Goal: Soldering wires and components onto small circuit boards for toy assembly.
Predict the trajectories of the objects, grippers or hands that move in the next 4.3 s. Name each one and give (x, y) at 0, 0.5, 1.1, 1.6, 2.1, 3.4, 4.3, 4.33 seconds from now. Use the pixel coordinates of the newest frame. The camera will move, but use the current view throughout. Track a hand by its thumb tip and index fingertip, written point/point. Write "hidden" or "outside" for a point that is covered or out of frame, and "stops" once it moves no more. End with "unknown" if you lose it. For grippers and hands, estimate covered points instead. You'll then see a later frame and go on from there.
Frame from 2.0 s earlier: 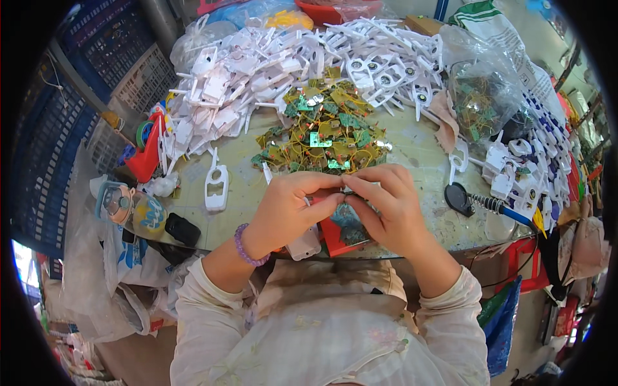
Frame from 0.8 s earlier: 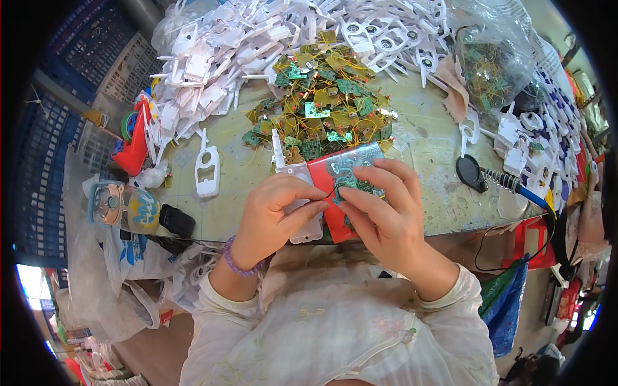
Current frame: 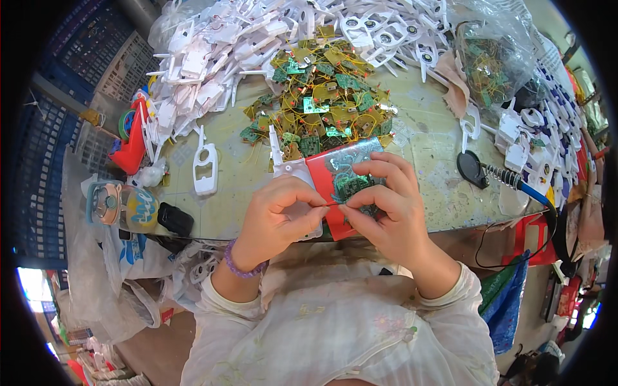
blue and black soldering iron: (521, 185) (521, 185) (521, 185) (521, 182) (529, 245) (409, 260) stops
white toy back casing with battery wires: (297, 200) (303, 213) (311, 219) stops
left hand: (321, 213)/(321, 204) (330, 209)/(329, 200) (335, 207)/(334, 202) (330, 208)/(329, 203) stops
right hand: (348, 211)/(354, 202) (361, 195)/(363, 168) (509, 213)/(518, 215) (538, 183)/(536, 182) (543, 263)/(555, 259) (429, 320)/(437, 289) stops

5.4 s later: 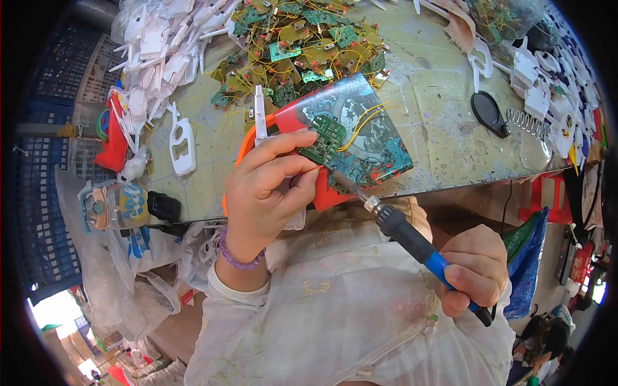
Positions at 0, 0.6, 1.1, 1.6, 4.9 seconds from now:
right hand: (439, 309)/(452, 270) (437, 312)/(451, 273) (434, 315)/(449, 276) (430, 318)/(447, 278) (423, 319)/(441, 285)

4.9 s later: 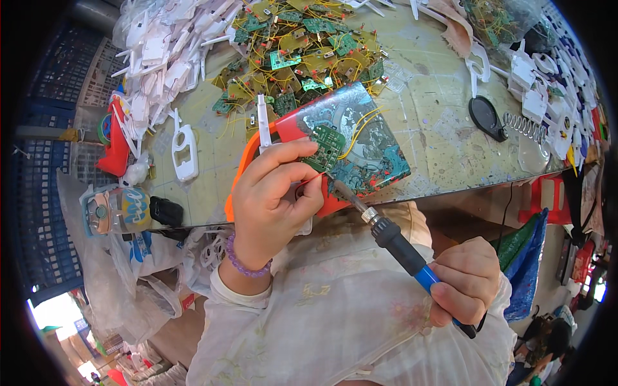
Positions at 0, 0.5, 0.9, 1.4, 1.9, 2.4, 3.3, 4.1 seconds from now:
green circuit board with yellow wires: (324, 149) (325, 149) (325, 150) (323, 149) (324, 150) (309, 163) (305, 169) (307, 169)
blue and black soldering iron: (404, 253) (414, 248) (422, 245) (436, 230) (435, 230) (432, 232) (422, 236) (416, 241)
white toy back casing with battery wires: (289, 193) (289, 193) (288, 194) (285, 187) (282, 191) (279, 198) stops
left hand: (311, 175)/(308, 174) (310, 174)/(308, 173) (310, 174)/(308, 173) (305, 188)/(304, 173) (314, 179)/(314, 171) (301, 193)/(300, 184) (299, 201)/(293, 197) (292, 198)/(286, 189)
right hand: (420, 322)/(438, 288) (429, 322)/(448, 285) (438, 321)/(457, 281) (455, 312)/(474, 268) (461, 307)/(474, 264) (472, 302)/(478, 262) (470, 310)/(471, 263) (473, 314)/(470, 269)

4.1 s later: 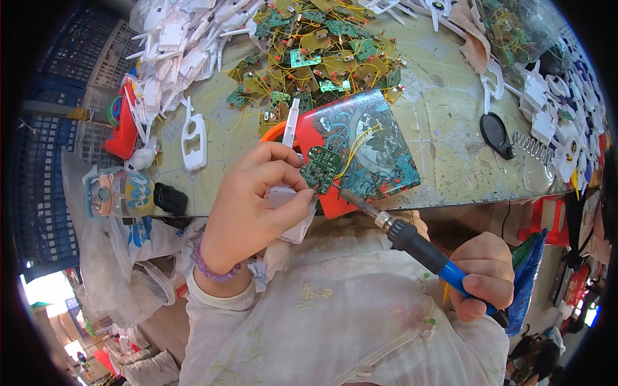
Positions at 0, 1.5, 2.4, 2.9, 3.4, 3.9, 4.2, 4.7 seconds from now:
green circuit board with yellow wires: (320, 170) (328, 158) (323, 159) (324, 159) (318, 162) stops
blue and black soldering iron: (421, 250) (444, 240) (442, 231) (444, 228) (440, 231) (436, 237) (432, 238) (428, 241)
left hand: (301, 197)/(297, 188) (317, 201)/(330, 181) (312, 200)/(324, 180) (316, 200)/(327, 179) (311, 203)/(322, 182) (312, 202)/(321, 183) stops
right hand: (470, 324)/(470, 280) (471, 317)/(478, 274) (462, 310)/(470, 268) (460, 305)/(470, 264) (457, 303)/(464, 267) (451, 313)/(463, 275) (447, 313)/(461, 277) (438, 313)/(453, 283)

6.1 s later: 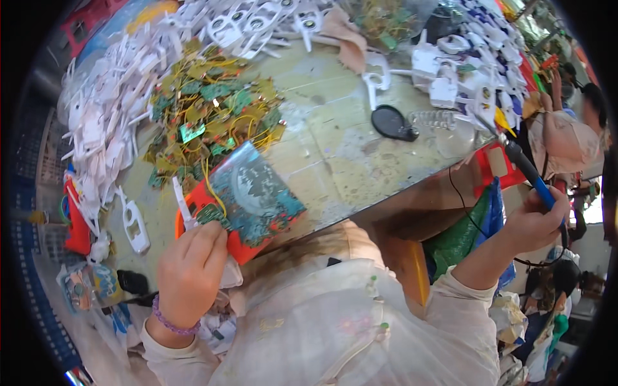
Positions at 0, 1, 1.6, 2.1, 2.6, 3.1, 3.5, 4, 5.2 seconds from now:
green circuit board with yellow wires: (212, 218) (218, 214) (224, 217) (213, 235) (203, 249) (189, 235) (210, 243) (222, 217) hidden
blue and black soldering iron: (528, 171) (461, 123) (461, 123) (461, 123) (461, 123) (461, 123) (461, 123) (461, 123) (349, 263)
white toy front casing with speaker: hidden hidden hidden hidden hidden (216, 149) (276, 194) (269, 200) (272, 200)
left hand: (219, 253)/(221, 232) (233, 245)/(222, 223) (233, 243)/(212, 204) (210, 226)/(198, 208) (192, 235)/(185, 231) (176, 219)/(175, 210) (228, 220)/(222, 217) (239, 201)/(234, 202) (254, 197)/(249, 194)
right hand: (546, 186)/(554, 185) (433, 153)/(434, 149) (237, 167)/(224, 166) (209, 208)/(196, 193) (313, 43)/(314, 44) (284, 57)/(279, 59) (239, 114)/(237, 108) (466, 131)/(485, 127) (379, 266)/(389, 253)

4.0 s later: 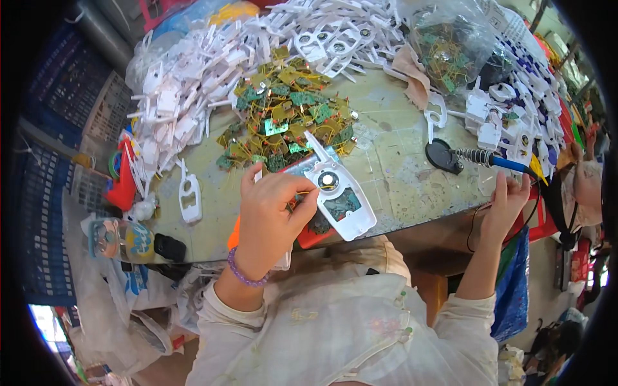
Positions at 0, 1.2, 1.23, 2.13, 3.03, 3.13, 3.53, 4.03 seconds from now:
blue and black soldering iron: (497, 161) (415, 234) (412, 232) (395, 231) (394, 231) (390, 230) (396, 225) (400, 196)
left hand: (313, 193)/(309, 193) (325, 194)/(321, 191) stops
right hand: (501, 172)/(518, 170) (421, 262)/(433, 249) (419, 260)/(430, 247) (403, 253)/(408, 241) (407, 255)/(413, 247) (404, 254)/(407, 244) (408, 254)/(414, 240) (413, 225)/(422, 212)

